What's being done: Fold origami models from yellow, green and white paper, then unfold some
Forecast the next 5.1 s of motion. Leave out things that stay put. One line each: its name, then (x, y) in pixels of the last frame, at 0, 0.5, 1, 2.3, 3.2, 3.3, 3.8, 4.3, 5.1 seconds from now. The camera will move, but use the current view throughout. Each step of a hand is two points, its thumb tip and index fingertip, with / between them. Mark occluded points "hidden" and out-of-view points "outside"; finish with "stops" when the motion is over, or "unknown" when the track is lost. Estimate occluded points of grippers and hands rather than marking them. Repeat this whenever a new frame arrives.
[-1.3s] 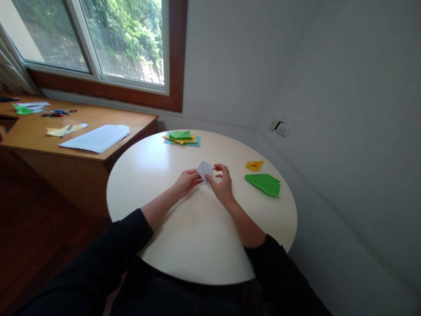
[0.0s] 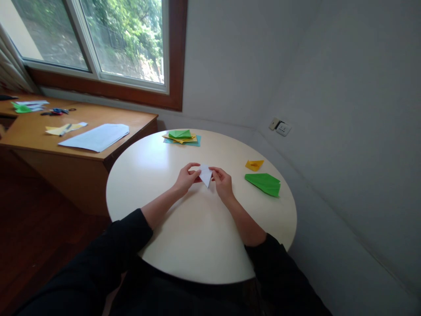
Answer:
white origami paper: (205, 176) (205, 174) (204, 173) (207, 172) (210, 171) (210, 172) (211, 172) (211, 169) (208, 170)

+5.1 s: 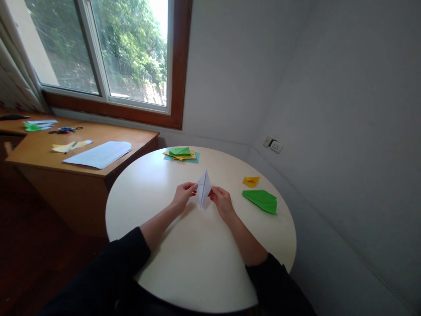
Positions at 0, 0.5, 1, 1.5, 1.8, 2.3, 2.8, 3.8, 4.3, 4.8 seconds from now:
right hand: (212, 187)/(210, 190) (212, 188)/(210, 189) (210, 188)/(209, 191) (207, 190)/(207, 193) (208, 190)/(210, 187) (204, 192)/(209, 179) (203, 193)/(202, 189) (202, 193)/(203, 193) stops

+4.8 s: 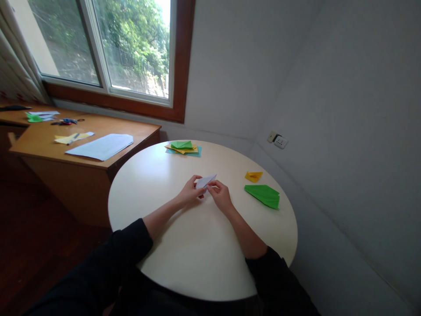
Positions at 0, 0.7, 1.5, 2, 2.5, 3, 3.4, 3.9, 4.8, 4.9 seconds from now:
white origami paper: (205, 183) (205, 183) (205, 183) (206, 182) (206, 183) (209, 188) (206, 193) (205, 192) (197, 184) (197, 184)
left hand: (207, 190)/(204, 181) (206, 189)/(204, 181) (205, 190)/(204, 182) (208, 193)/(205, 183) (209, 193)/(206, 183) (211, 188)/(207, 190) (211, 189)/(208, 188) (207, 190)/(206, 188) (199, 182)/(197, 180) (200, 182)/(197, 180)
right hand: (206, 186)/(208, 186) (207, 186)/(210, 185) (207, 186)/(210, 185) (208, 186)/(211, 184) (209, 184)/(215, 178) (211, 183)/(216, 173) (206, 187)/(211, 174) (211, 185)/(214, 173) (197, 191)/(198, 189) (197, 191)/(197, 189)

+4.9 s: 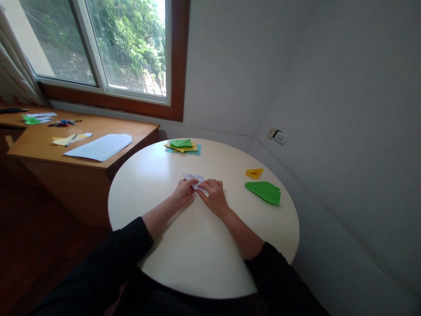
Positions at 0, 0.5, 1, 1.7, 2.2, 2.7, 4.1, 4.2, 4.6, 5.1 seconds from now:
left hand: (200, 180)/(197, 178) (200, 181)/(200, 178) (203, 181)/(203, 178) (204, 184)/(203, 180) (205, 183)/(203, 181) (206, 183)/(204, 179) (207, 183)/(201, 184) (207, 183)/(203, 183) (203, 182)/(205, 180) (202, 181)/(205, 178)
right hand: (197, 189)/(198, 188) (200, 187)/(199, 188) (203, 184)/(203, 188) (204, 184)/(205, 188) (205, 182)/(210, 179) (205, 182)/(205, 181) (207, 182)/(206, 181) (207, 183)/(205, 182) stops

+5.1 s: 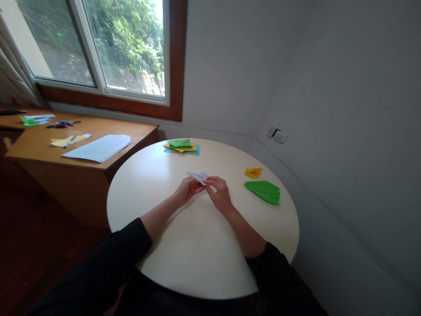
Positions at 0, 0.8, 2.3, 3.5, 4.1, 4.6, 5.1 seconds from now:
white origami paper: (200, 178) (198, 179) (200, 179) (202, 185) stops

